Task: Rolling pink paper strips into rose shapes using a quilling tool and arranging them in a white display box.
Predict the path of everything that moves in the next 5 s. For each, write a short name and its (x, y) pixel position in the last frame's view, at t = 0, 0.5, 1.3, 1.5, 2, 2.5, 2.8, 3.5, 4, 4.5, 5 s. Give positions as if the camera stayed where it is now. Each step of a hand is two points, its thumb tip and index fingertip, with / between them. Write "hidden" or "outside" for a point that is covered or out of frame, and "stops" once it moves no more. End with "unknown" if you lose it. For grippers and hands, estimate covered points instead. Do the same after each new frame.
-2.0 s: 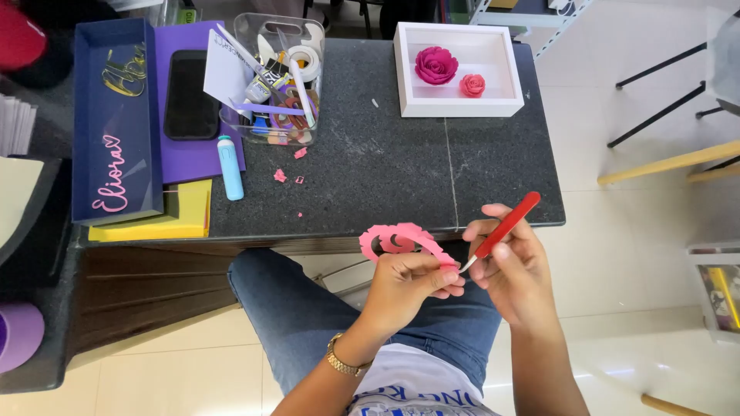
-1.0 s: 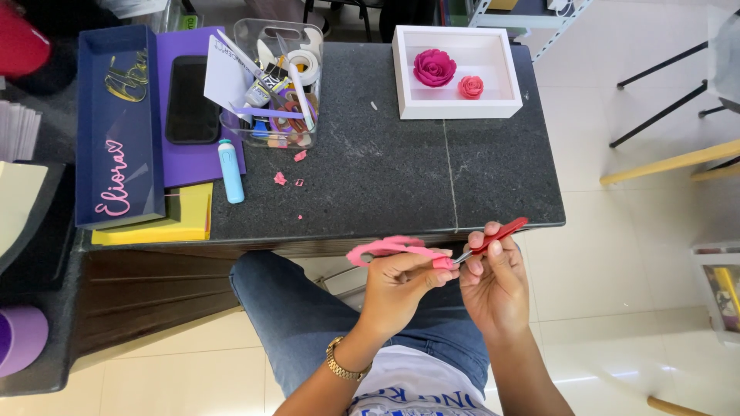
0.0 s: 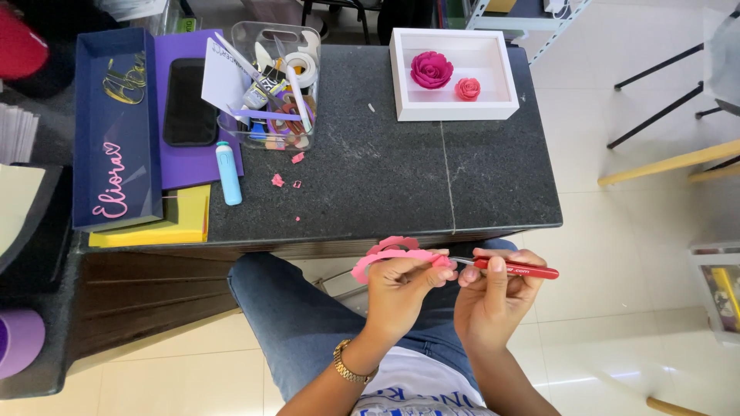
pink scalloped paper spiral: (405, 254) (401, 244) (411, 254) (410, 251) (408, 252) (407, 251) (404, 252) (387, 240) (398, 251) (409, 262) (413, 259)
red-handled tweezers: (506, 267) (511, 286) (495, 247) (503, 255) (493, 248) (489, 258) (495, 275) (485, 292) (492, 254) (478, 230) (489, 251)
left hand: (449, 269)/(447, 262) (445, 270)/(445, 255) (453, 286)/(455, 289) (452, 288)/(456, 286) (452, 280)/(454, 266) (451, 276)/(447, 257) (445, 268)/(447, 261) (425, 253)/(430, 249) (443, 270)/(439, 258) (450, 280)/(448, 269) (446, 272)/(445, 257)
right hand: (497, 261)/(509, 257) (493, 272)/(521, 279) (474, 259)/(474, 231) (492, 277)/(484, 265) (489, 255)/(486, 247) (487, 256)/(483, 254) (485, 261)/(491, 277) (469, 288)/(467, 286) (478, 259)/(480, 251) (472, 238)/(470, 224) (477, 242)/(487, 246)

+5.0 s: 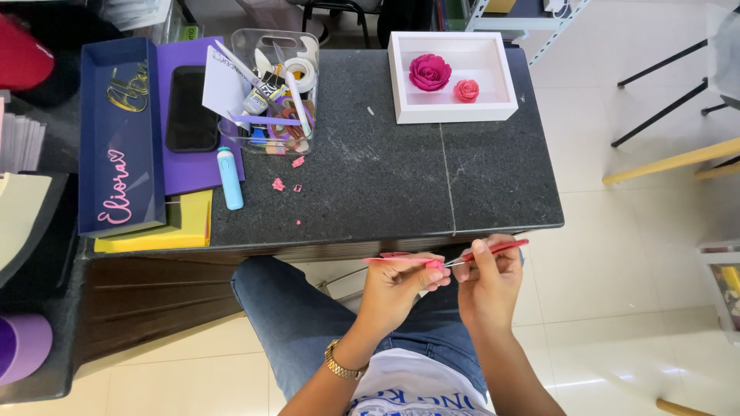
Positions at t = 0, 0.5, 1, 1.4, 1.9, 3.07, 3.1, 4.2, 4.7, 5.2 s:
pink scalloped paper spiral: (412, 261) (406, 253) (399, 253) (411, 262) (416, 258) (408, 254) (408, 254) (397, 250) (384, 242) (391, 249)
red-handled tweezers: (488, 252) (496, 261) (490, 268) (484, 241) (486, 234) (472, 234) (472, 235) (484, 284) (469, 283) (467, 247)
left hand: (444, 273)/(444, 259) (433, 263)/(438, 258) (438, 265)/(437, 257) (448, 276)/(447, 275) (450, 284)/(455, 279) (438, 270)/(440, 259) (438, 269)/(440, 259) (425, 260)/(430, 256) (419, 262)/(416, 244) (432, 264)/(422, 248)
right hand: (476, 243)/(486, 247) (481, 260)/(491, 255) (465, 262)/(478, 263) (464, 237)/(472, 231) (486, 241)/(476, 223) (474, 234)/(469, 225) (475, 234)/(470, 226) (465, 270)/(490, 269) (451, 276)/(455, 272) (451, 248)/(452, 246)

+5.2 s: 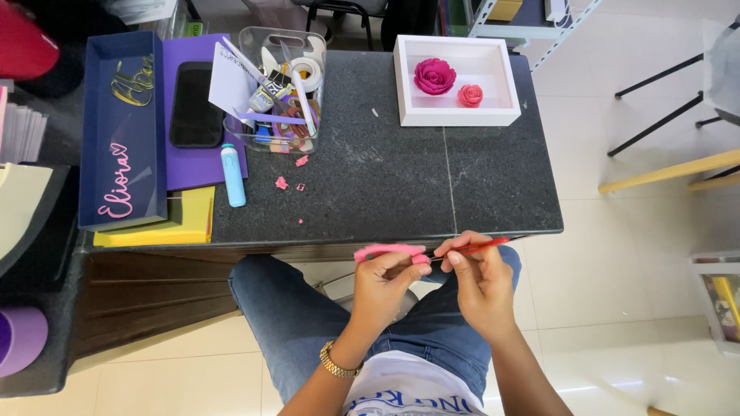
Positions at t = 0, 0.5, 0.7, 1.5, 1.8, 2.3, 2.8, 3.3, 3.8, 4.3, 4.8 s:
pink scalloped paper spiral: (394, 250) (399, 246) (402, 255) (407, 254) (396, 246) (394, 248) (397, 252) (407, 260) (407, 255) (395, 246) (404, 257)
red-handled tweezers: (471, 250) (468, 235) (469, 234) (468, 243) (470, 248) (473, 281) (473, 251) (470, 240) (485, 276) (459, 300) (463, 268)
left hand: (435, 265)/(424, 250) (435, 277)/(429, 268) (439, 271)/(430, 263) (438, 274)/(432, 256) (419, 258)/(423, 254) (420, 260)/(424, 254) (429, 269)/(425, 257) (431, 273)/(429, 260) (425, 264)/(432, 258) (410, 252)/(420, 250) (428, 270)/(428, 265)
right hand: (455, 250)/(455, 248) (456, 237)/(457, 234) (456, 234)/(458, 231) (465, 234)/(464, 239) (460, 259)/(483, 231) (451, 274)/(467, 269) (451, 249)/(460, 233) (461, 249)/(461, 235) (465, 260)/(482, 270) (444, 289)/(445, 285) (443, 268)/(444, 259)

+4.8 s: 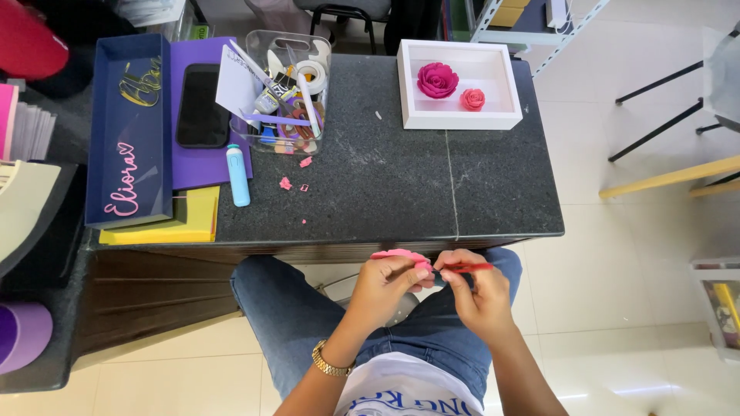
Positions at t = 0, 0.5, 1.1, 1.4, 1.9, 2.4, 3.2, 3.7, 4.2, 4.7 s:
red-handled tweezers: (465, 268) (466, 241) (472, 244) (478, 252) (481, 265) (485, 283) (466, 268) (470, 244) (465, 235) (472, 242)
left hand: (430, 269)/(430, 265) (440, 285)/(439, 287) (432, 276)/(435, 269) (431, 279)/(434, 269) (425, 273)/(429, 259) (424, 269)/(428, 259) (420, 260)/(421, 251) (430, 269)/(427, 259) (430, 276)/(424, 260) (423, 264)/(423, 252)
right hand: (445, 268)/(446, 259) (453, 246)/(453, 242) (471, 256)/(471, 225) (472, 260)/(477, 247) (473, 263)/(478, 258) (468, 273)/(485, 273) (454, 270)/(455, 262) (458, 253)/(461, 240) (457, 245)/(460, 235) (465, 247)/(469, 235)

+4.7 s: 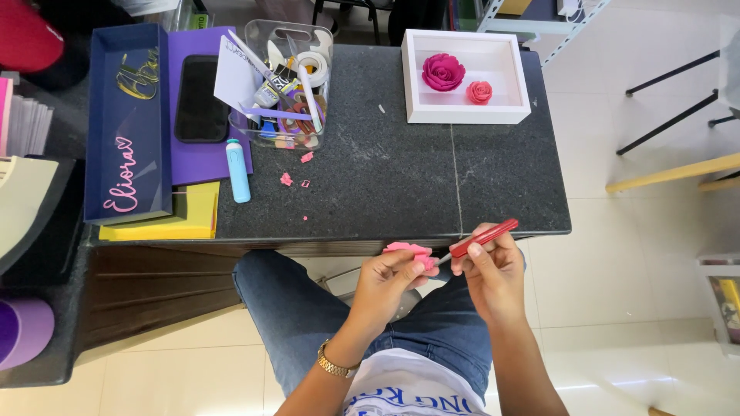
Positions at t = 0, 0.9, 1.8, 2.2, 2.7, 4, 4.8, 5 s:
pink scalloped paper spiral: (413, 253) (411, 251) (406, 249) (410, 252) (419, 269) (413, 253) (410, 264) (410, 263)
red-handled tweezers: (478, 240) (483, 263) (476, 274) (480, 257) (479, 254) (464, 252) stops
left hand: (427, 262)/(427, 250) (422, 258)/(431, 255) (413, 257)/(430, 258) (423, 263)/(431, 257) (431, 280)/(437, 287) (418, 268)/(428, 252) (384, 265)/(420, 260) (388, 258)/(415, 263)
right hand: (470, 245)/(475, 233) (475, 259)/(479, 258) (460, 264)/(465, 268) (465, 244)/(468, 258) (462, 243)/(470, 243) (466, 245)/(464, 247) stops

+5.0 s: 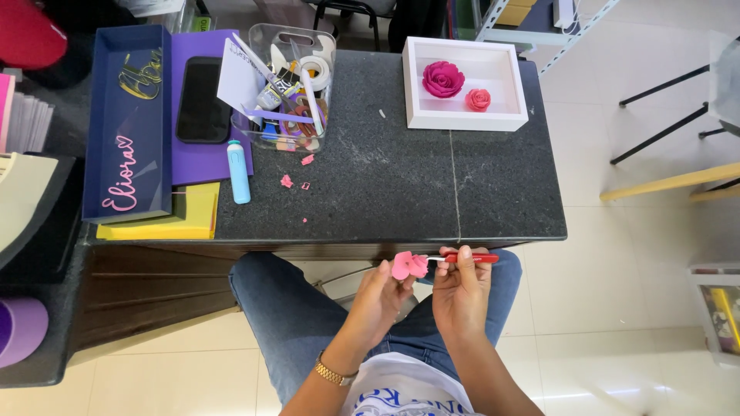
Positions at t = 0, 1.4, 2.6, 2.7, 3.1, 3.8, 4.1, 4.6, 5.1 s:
pink scalloped paper spiral: (409, 266) (411, 266) (411, 258) (413, 259) (413, 265) (402, 260) (405, 269) (420, 284) (402, 259)
red-handled tweezers: (464, 258) (466, 251) (441, 260) (446, 249) (446, 237) (441, 288) (466, 280) (435, 251) (443, 303)
left hand: (388, 260)/(415, 266) (414, 272)/(425, 265) (415, 274)/(409, 237) (415, 275)/(409, 238) (418, 275)/(415, 245) (410, 271)/(413, 250) (419, 282)/(421, 256) (430, 298)/(434, 271) (409, 273)/(407, 236)
right hand: (466, 249)/(465, 253) (454, 252)/(453, 246) (422, 256)/(427, 254) (428, 250)/(432, 250) (425, 240)/(432, 249) (425, 286)/(413, 280) (440, 288)/(463, 258) (427, 263)/(418, 248) (421, 294)/(408, 280)

